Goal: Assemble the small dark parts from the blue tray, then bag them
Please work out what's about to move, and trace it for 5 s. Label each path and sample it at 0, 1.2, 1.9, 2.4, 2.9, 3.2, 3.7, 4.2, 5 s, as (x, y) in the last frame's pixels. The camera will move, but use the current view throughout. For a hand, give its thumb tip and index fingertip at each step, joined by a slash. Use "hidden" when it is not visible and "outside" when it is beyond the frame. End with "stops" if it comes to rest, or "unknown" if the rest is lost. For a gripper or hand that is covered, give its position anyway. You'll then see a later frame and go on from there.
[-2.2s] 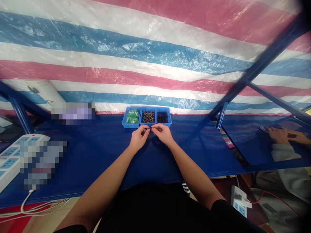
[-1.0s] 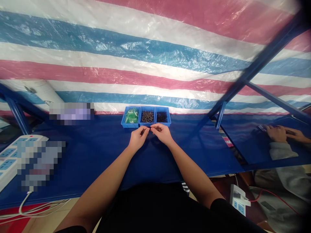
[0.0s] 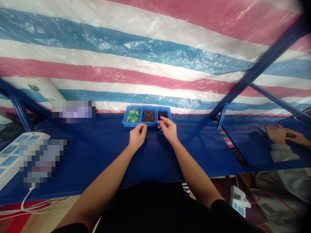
left hand: (146, 127)/(147, 127) (152, 132)/(152, 129) (150, 130)/(151, 130) stops
right hand: (160, 122)/(160, 117) (154, 126)/(152, 125) (153, 127)/(153, 125) stops

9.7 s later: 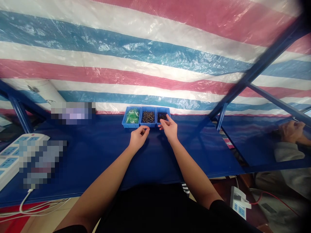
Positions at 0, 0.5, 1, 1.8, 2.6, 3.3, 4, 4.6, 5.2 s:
small dark part: (149, 127) (148, 128) (140, 125) (141, 126) (148, 129) stops
left hand: (149, 130)/(149, 129) (148, 130)/(147, 129) (141, 126)/(141, 125) (140, 128)/(142, 127) (148, 130)/(148, 127) stops

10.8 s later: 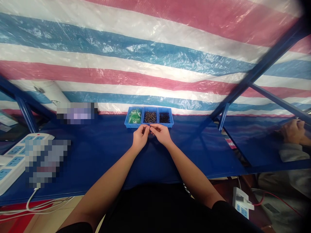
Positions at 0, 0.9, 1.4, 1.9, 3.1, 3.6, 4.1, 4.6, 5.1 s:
right hand: (151, 128)/(150, 126) (151, 128)/(149, 126) (151, 129)/(150, 126) (151, 128)/(150, 126) (150, 130)/(149, 127) (150, 129)/(149, 128) (154, 128)/(152, 128) (152, 131)/(151, 130) (156, 132)/(156, 132)

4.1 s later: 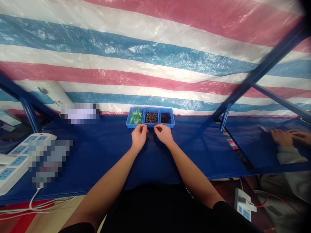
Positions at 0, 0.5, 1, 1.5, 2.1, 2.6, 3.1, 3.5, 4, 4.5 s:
left hand: (146, 126)/(147, 128) (147, 128)/(147, 128) (147, 129)/(148, 129) (147, 129)/(148, 128) (145, 128)/(147, 128) (147, 128)/(149, 129) (149, 129)/(151, 129) stops
right hand: (155, 128)/(154, 128) (154, 132)/(153, 130) (157, 132)/(157, 132) (156, 126)/(156, 120) (145, 141)/(145, 140) (145, 142)/(145, 141) (153, 131)/(151, 130) (153, 128)/(151, 127) stops

